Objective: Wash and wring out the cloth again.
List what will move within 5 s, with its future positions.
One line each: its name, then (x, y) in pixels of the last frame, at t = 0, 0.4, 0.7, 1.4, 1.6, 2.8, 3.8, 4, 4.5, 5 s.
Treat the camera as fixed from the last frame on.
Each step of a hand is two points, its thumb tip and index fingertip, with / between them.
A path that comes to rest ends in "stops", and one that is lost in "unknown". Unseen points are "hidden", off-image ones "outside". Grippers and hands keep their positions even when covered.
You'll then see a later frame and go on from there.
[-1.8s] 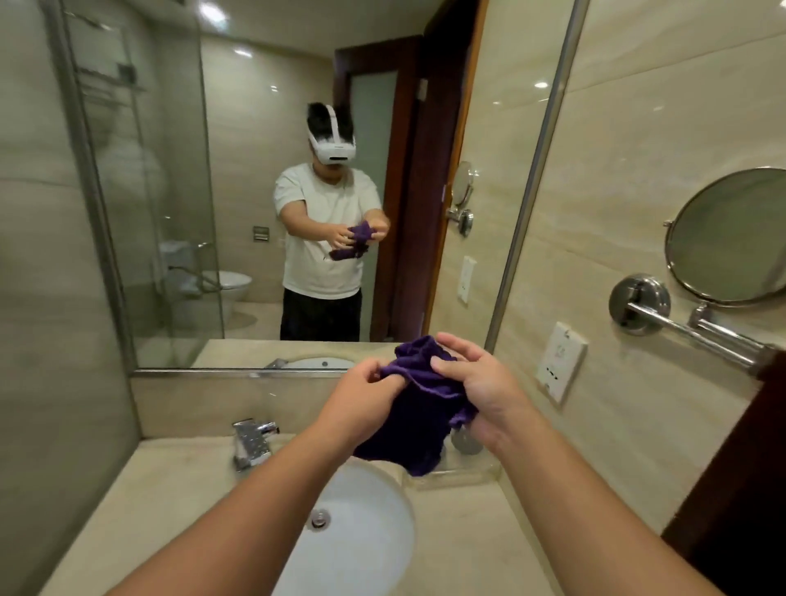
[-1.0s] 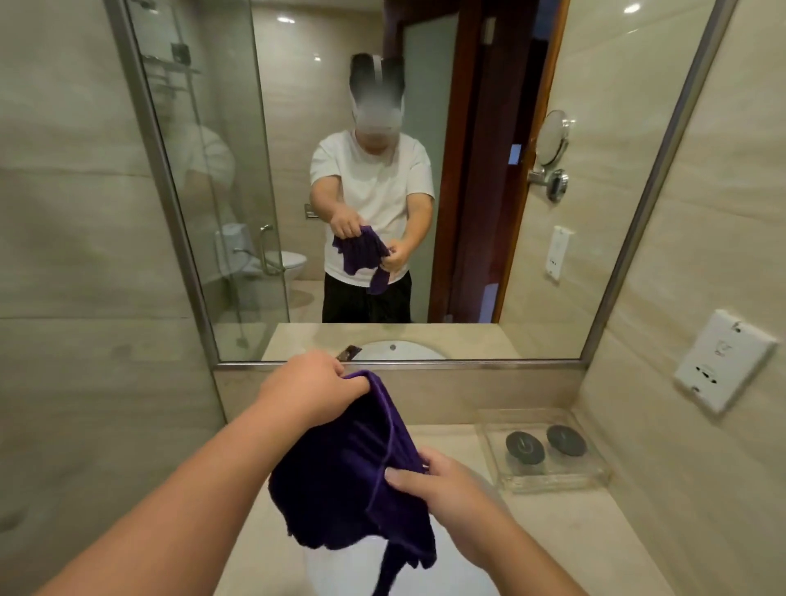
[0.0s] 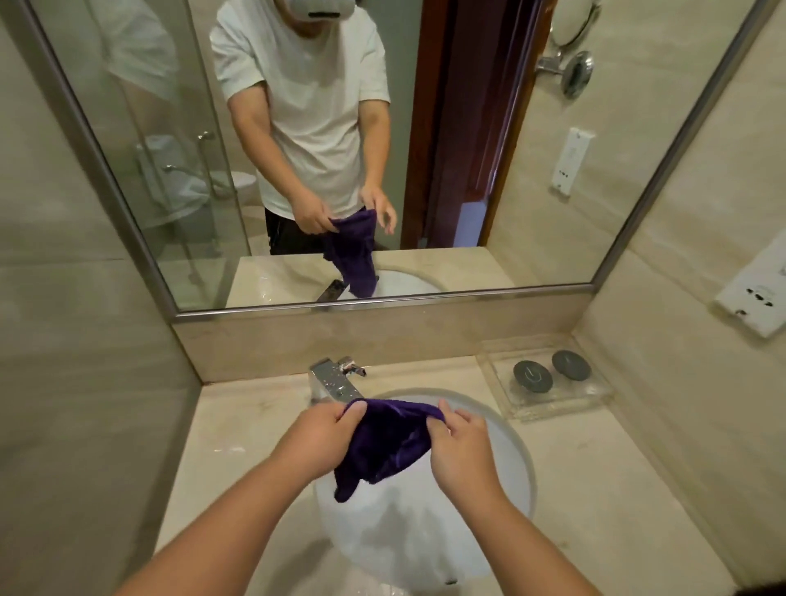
purple cloth: (384, 440) (397, 440) (376, 437) (360, 442) (363, 444) (370, 473) (363, 448) (351, 466) (354, 466) (359, 445)
left hand: (362, 399)/(354, 437) (405, 415)/(408, 433) (364, 420)/(377, 431) (350, 419)/(357, 423) (359, 423)/(365, 427) (372, 435)/(378, 431) (364, 426)/(373, 423) (356, 436)/(362, 435) (361, 427)/(364, 423) (353, 425)/(360, 424)
right hand: (433, 415)/(437, 396) (396, 440)/(388, 442) (395, 422)/(392, 418) (370, 359)/(369, 362) (375, 424)/(372, 439) (366, 424)/(364, 442) (365, 415)/(361, 430) (348, 435)/(338, 439) (345, 438)/(340, 450) (366, 409)/(356, 411)

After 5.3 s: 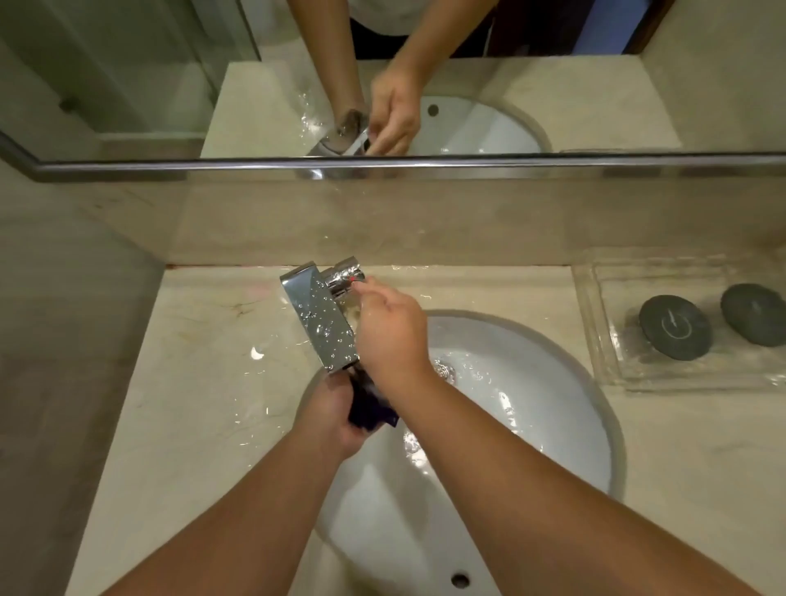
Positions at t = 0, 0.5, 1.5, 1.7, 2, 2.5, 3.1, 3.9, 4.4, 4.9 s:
purple cloth: (370, 406) (422, 470) (482, 484) (500, 521) (497, 514) (474, 493) (486, 471) (453, 396) (482, 429) (492, 409)
left hand: (369, 375)/(380, 371) (440, 390)/(468, 411) (531, 404)/(459, 406) (593, 373)/(480, 438) (714, 498)/(714, 477) (650, 517)/outside (410, 470)/(415, 365) (505, 446)/(490, 433) (460, 445)/(461, 449) (516, 483)/(504, 456)
right hand: (368, 295)/(346, 285) (439, 382)/(433, 415) (500, 447)/(494, 434) (565, 442)/(535, 459) (562, 496)/(581, 388) (400, 487)/(419, 454) (465, 466)/(452, 410) (515, 459)/(526, 363) (505, 439)/(496, 428) (523, 435)/(478, 367)

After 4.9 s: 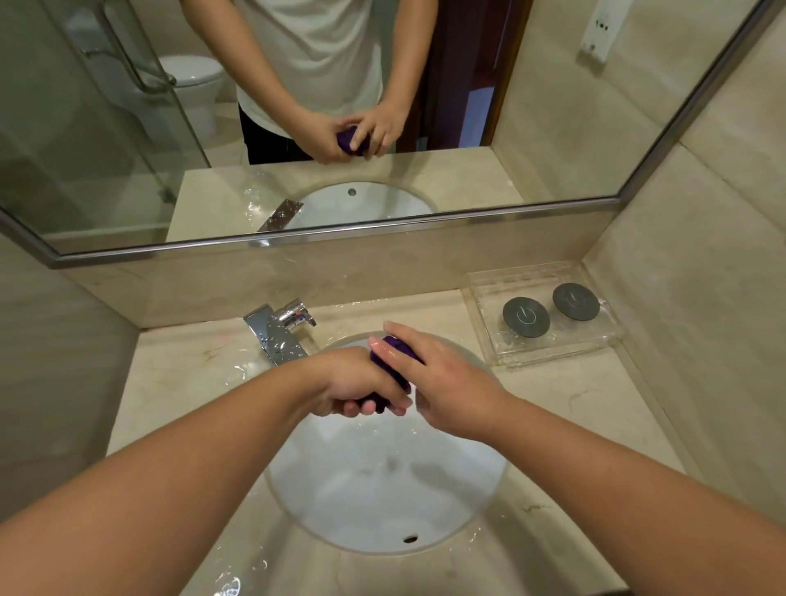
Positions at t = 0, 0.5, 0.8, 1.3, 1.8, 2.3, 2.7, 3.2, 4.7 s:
purple cloth: (391, 366) (396, 351) (395, 354) (393, 325) (380, 356) (371, 338) (350, 338) (274, 361) (284, 281)
left hand: (409, 406)/(403, 396) (395, 371)/(384, 371) (390, 367)/(375, 364) (387, 357)/(378, 350) (360, 364)/(359, 366) (376, 378)/(365, 359) (356, 301)/(327, 333) (187, 263)/(188, 249) (350, 92)/(357, 135)
right hand: (417, 386)/(374, 336) (416, 349)/(417, 350) (412, 356)/(412, 359) (399, 336)/(390, 313) (405, 364)/(401, 364) (370, 355)/(379, 299) (382, 320)/(375, 325) (305, 313)/(316, 315) (355, 261)/(316, 304)

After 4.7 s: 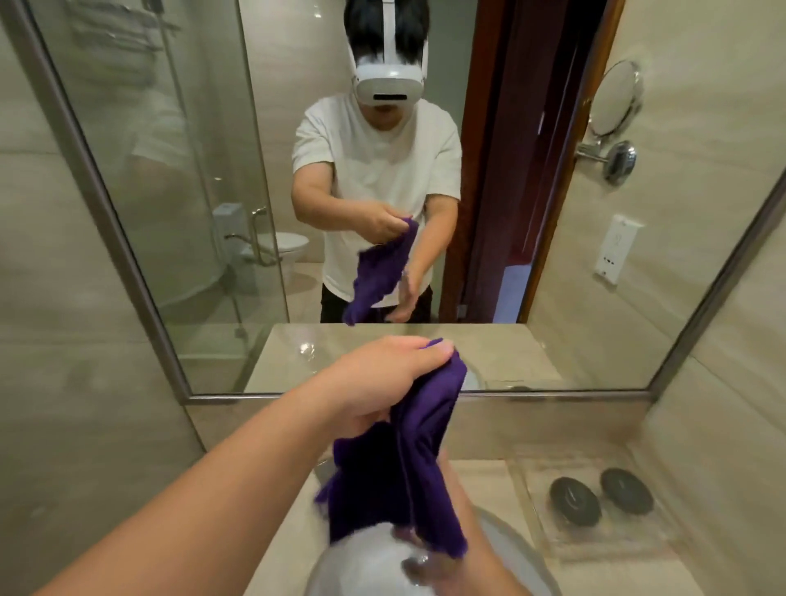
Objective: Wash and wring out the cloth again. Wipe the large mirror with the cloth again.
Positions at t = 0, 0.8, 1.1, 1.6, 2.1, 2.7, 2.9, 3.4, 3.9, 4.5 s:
purple cloth: (399, 461) (432, 394) (478, 393) (515, 272) (534, 261) (563, 199) (556, 270) (554, 360) (647, 261) (546, 389)
left hand: (453, 347)/(455, 370) (363, 334)/(341, 358) (389, 321)/(382, 345) (474, 267)/(433, 244) (500, 275)/(483, 238) (526, 229)/(499, 180) (531, 295)/(517, 253) (539, 384)/(537, 341) (611, 295)/(611, 251) (513, 413)/(533, 384)
right hand: (429, 437)/(393, 469) (535, 374)/(522, 385) (586, 355)/(571, 380) (595, 230)/(635, 229) (517, 248)/(587, 235) (546, 179)/(633, 161) (552, 253)/(624, 248) (561, 345)/(617, 348) (652, 248)/(725, 240) (553, 380)/(607, 383)

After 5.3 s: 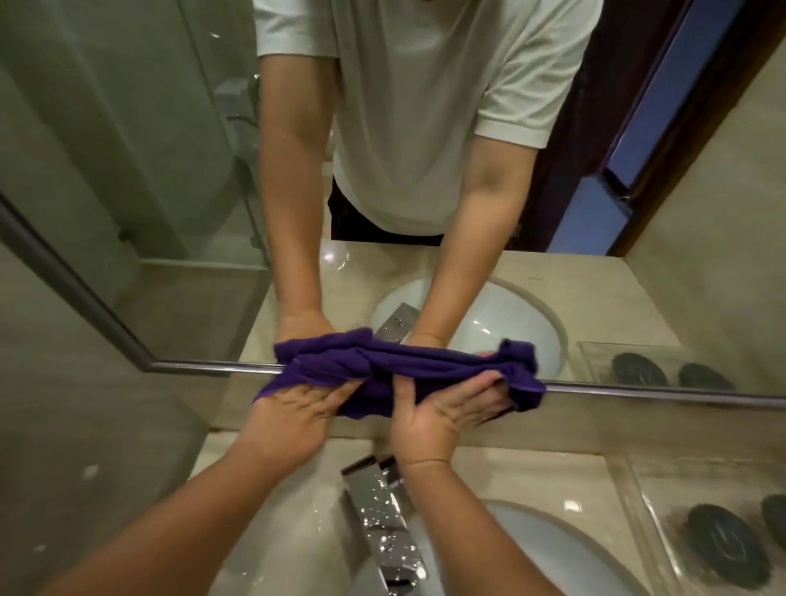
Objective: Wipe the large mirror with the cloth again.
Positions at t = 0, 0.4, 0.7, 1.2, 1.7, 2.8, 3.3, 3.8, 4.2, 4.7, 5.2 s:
purple cloth: (399, 372) (361, 367) (500, 175) outside (434, 354) (383, 332) outside (279, 345) outside (386, 371) outside
left hand: (336, 408)/(359, 364) (330, 389)/(312, 365) (418, 256)/(380, 167) (466, 71)/outside (392, 369)/(389, 314) (345, 379)/(332, 322) unknown
right hand: (401, 362)/(487, 363) (367, 357)/(471, 338) (482, 140)/(708, 63) outside (436, 352)/(536, 313) (389, 332)/(488, 279) unknown

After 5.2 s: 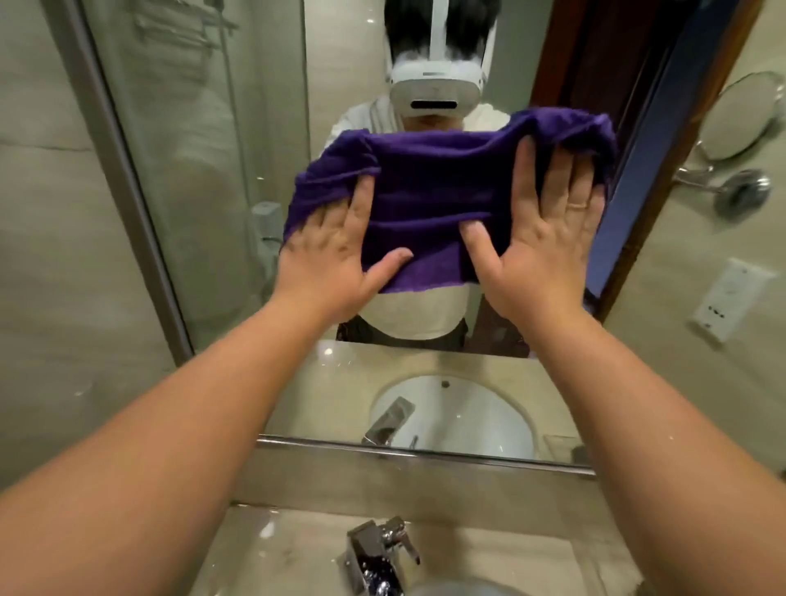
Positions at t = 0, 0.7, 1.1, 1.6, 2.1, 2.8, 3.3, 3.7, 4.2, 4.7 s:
purple cloth: (442, 197) (499, 503) outside outside outside outside outside outside outside outside
left hand: (404, 248)/(361, 171) (452, 453)/(443, 428) (476, 547)/(465, 521) outside outside outside outside outside outside outside
right hand: (470, 217)/(533, 138) (539, 503)/(549, 495) outside outside outside outside outside outside outside outside

